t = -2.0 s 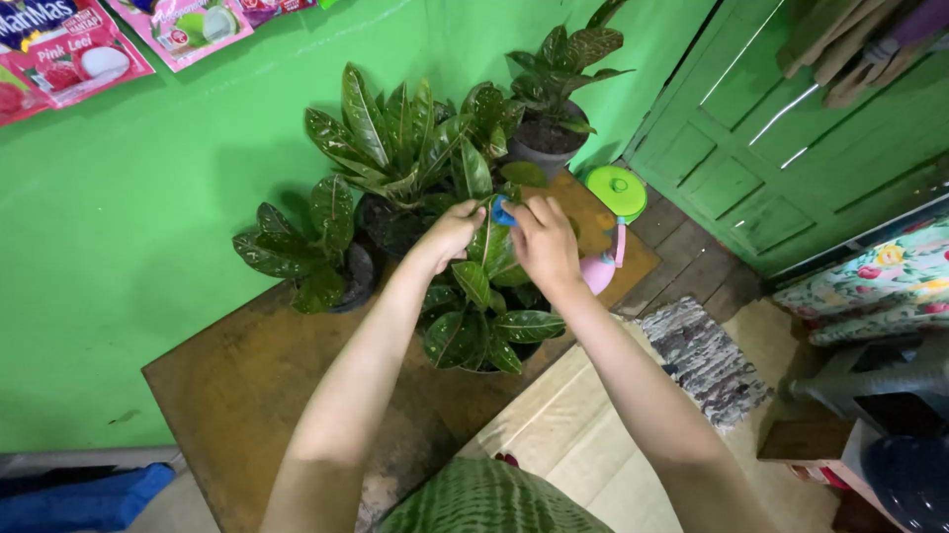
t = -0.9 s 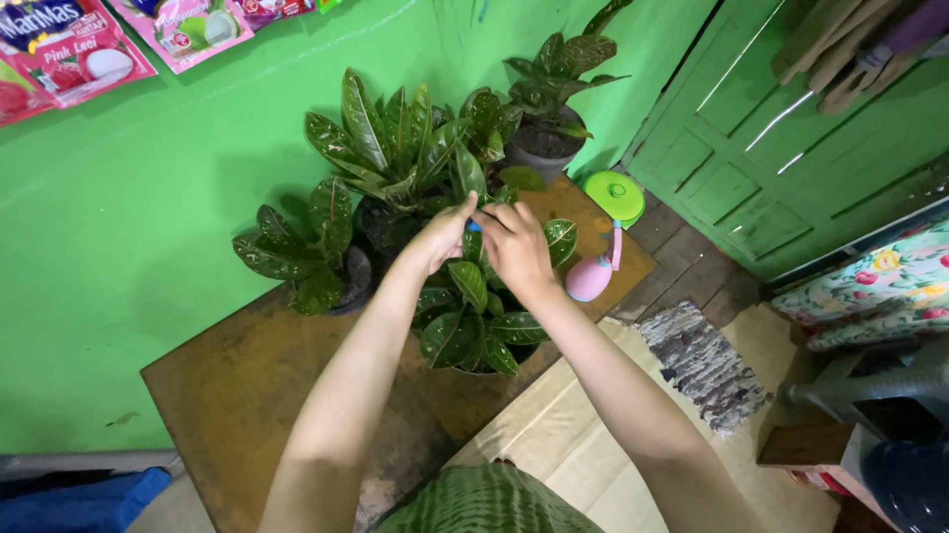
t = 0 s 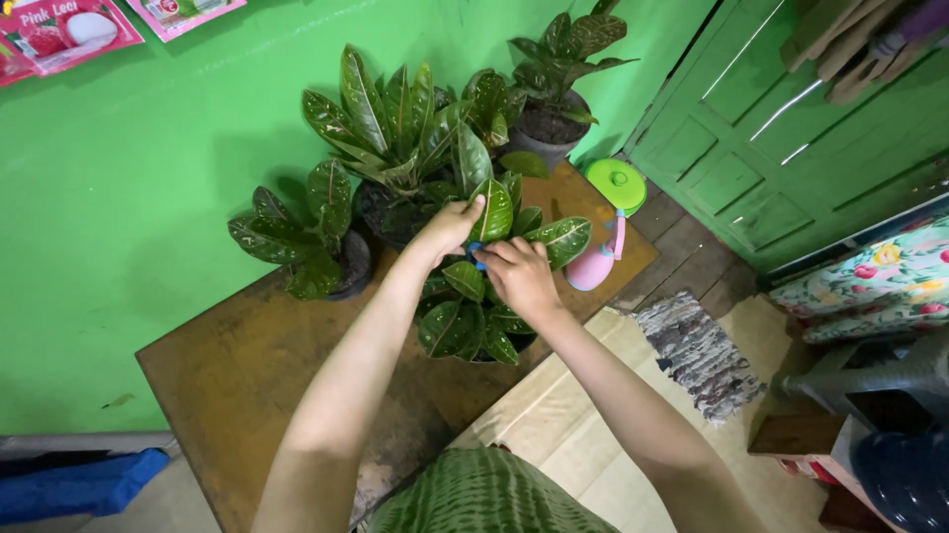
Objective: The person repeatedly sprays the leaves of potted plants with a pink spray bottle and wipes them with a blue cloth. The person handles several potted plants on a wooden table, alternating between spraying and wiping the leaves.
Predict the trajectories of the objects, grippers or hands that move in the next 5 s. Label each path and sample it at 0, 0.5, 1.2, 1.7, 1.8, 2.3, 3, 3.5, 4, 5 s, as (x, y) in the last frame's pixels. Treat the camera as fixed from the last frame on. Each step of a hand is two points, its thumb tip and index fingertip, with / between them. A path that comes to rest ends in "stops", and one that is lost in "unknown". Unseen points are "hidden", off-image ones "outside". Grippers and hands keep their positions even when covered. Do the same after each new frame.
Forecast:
blue cloth: (476, 255) (478, 268) (490, 249) (497, 227) (487, 236) (489, 222) (478, 227) (479, 195) (467, 229) (613, 203)
left hand: (483, 197)/(479, 211) (477, 207)/(470, 214) (474, 212)/(469, 222) (476, 215)/(473, 220) (478, 213)/(473, 217) (478, 215)/(473, 211) (473, 154)/(478, 179) (449, 157)/(476, 181) (449, 147)/(487, 177) (524, 163)/(531, 141)
right hand: (487, 265)/(477, 255) (489, 275)/(481, 268) (503, 260)/(493, 247) (511, 242)/(499, 224) (498, 250)/(488, 236) (501, 236)/(491, 219) (489, 239)/(476, 223) (492, 206)/(479, 190) (481, 239)/(468, 227) (616, 199)/(623, 168)

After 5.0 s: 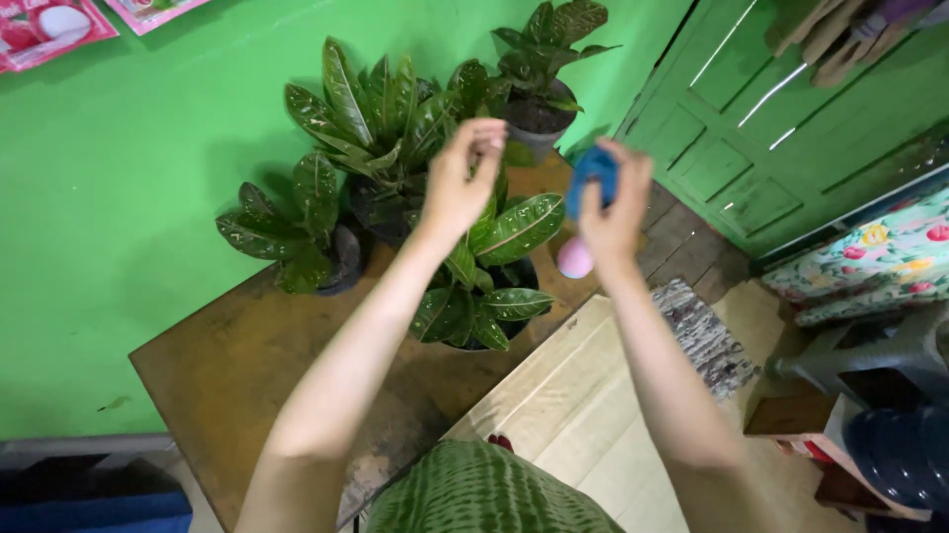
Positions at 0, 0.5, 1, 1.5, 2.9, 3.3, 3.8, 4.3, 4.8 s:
blue cloth: (590, 181) (644, 267) (617, 241) hidden hidden hidden hidden hidden (597, 235)
pink spray bottle: (575, 256) (608, 229) (603, 237) (602, 247) (516, 349) (524, 330) (540, 299) (534, 297) (596, 275)
speckled-leaf plant in black pot: (479, 275) (479, 275) (479, 275) (479, 275) (465, 277) stops
left hand: (499, 143)/(504, 121) (628, 231)/(630, 214) (602, 242)/(595, 235) (614, 249)/(595, 238) (387, 290)/(393, 288) (401, 288)/(400, 293) (399, 303)/(399, 315) (387, 301)/(384, 316) (484, 150)/(482, 130)
right hand: (593, 176)/(598, 145) (662, 238)/(654, 234) (598, 247)/(613, 230) (582, 231)/(595, 235) (510, 322)/(529, 305) (516, 311)/(526, 290) (519, 290)/(529, 278) (527, 275)/(535, 265) (598, 213)/(588, 209)

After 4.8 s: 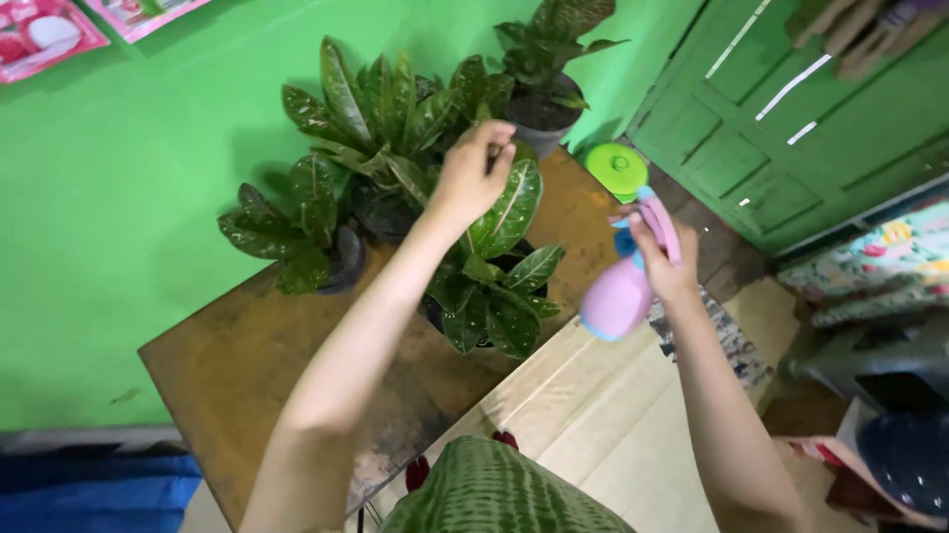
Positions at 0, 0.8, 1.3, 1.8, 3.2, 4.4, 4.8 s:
blue cloth: (626, 240) (565, 279) (567, 294) (556, 313) (558, 319) hidden hidden
pink spray bottle: (624, 281) (582, 333) (581, 345) (584, 369) (586, 379) (635, 240) (620, 237)
left hand: (512, 152)/(511, 132) (505, 183)/(522, 176) (495, 180)/(514, 173) (495, 174)/(510, 174) (502, 165)/(512, 171) (608, 232)/(610, 218) (614, 230)/(606, 222)
right hand: (627, 218)/(617, 213) (547, 240)/(561, 276) (553, 253)/(566, 295) (539, 273)/(564, 315) (543, 287)/(555, 319) (632, 202)/(657, 199) (620, 208)/(645, 203)

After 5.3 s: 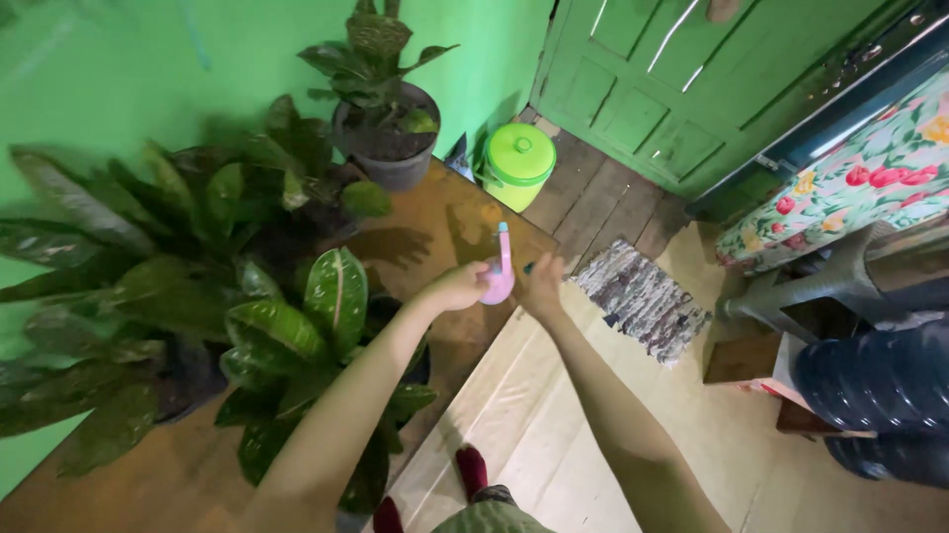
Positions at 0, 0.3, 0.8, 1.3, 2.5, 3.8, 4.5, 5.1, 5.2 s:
blue cloth: (529, 268) (561, 232) (356, 303) (320, 332) (304, 328) (318, 342) (325, 326) (328, 341) (327, 334)
left hand: (497, 286)/(493, 269) (460, 230)/(478, 216) (287, 250)/(289, 232) (285, 260)/(327, 263) (253, 271)/(309, 271) (289, 266)/(325, 268) (304, 280)/(334, 285) (318, 288)/(338, 300) (321, 292)/(338, 301)
right hand: (511, 292)/(546, 250) (549, 245)/(573, 215) (360, 319)/(354, 294) (322, 336)/(303, 319) (312, 339)/(309, 336) (332, 347)/(314, 349) (341, 340)/(327, 342) (341, 352)/(329, 354) (342, 341)/(327, 343)

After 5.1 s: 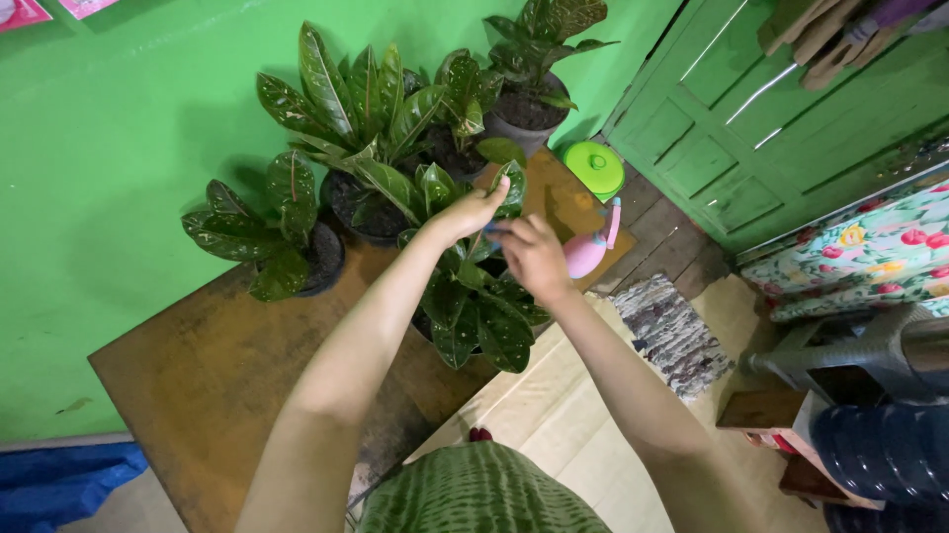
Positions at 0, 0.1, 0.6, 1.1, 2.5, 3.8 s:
blue cloth: (494, 230) (500, 221) (488, 247) (495, 235) (482, 214) (495, 195)
left hand: (510, 179)/(495, 205) (514, 181)/(496, 206) (505, 183)/(492, 205) (497, 176)/(481, 197) (480, 152)/(481, 183) (478, 138)/(478, 169)
right hand: (501, 242)/(492, 240) (509, 230)/(498, 228) (498, 248)/(485, 242) (500, 242)/(497, 226) (484, 223)/(480, 208) (495, 203)/(496, 192)

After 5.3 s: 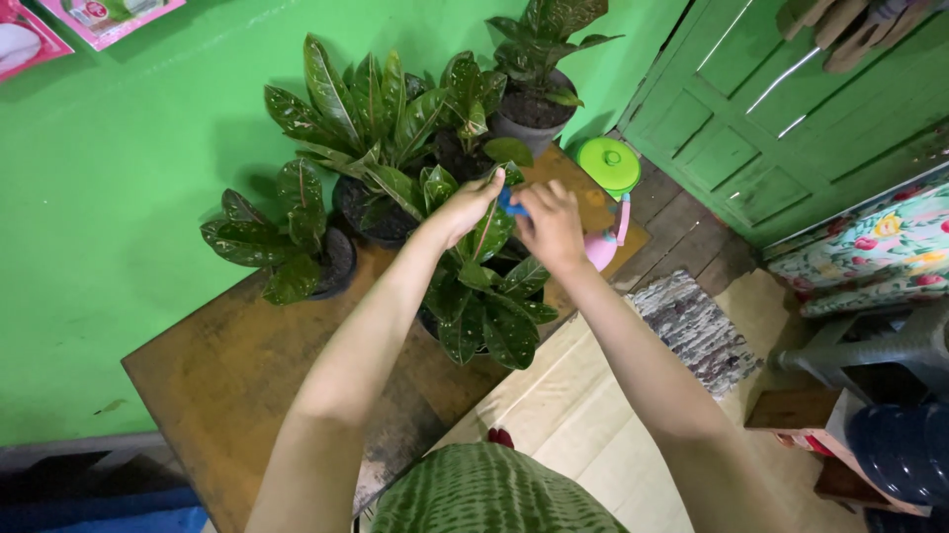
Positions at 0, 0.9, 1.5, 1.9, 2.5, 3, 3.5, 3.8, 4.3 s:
blue cloth: (512, 203) (501, 230) (507, 217) (493, 236) (493, 274) (525, 182) (498, 206) (503, 214) (484, 251)
left hand: (502, 168)/(501, 178) (510, 168)/(508, 183) (505, 169)/(500, 185) (505, 167)/(501, 188) (498, 164)/(491, 186) (491, 150)/(509, 170) (480, 153)/(500, 175) (503, 185)/(511, 195) (505, 182)/(508, 178)
right hand: (518, 213)/(514, 204) (507, 237)/(504, 231) (512, 230)/(508, 220) (499, 246)/(496, 242) (499, 280)/(491, 270) (525, 193)/(524, 175) (502, 217)/(495, 206) (506, 218)/(500, 208) (493, 261)/(487, 252)

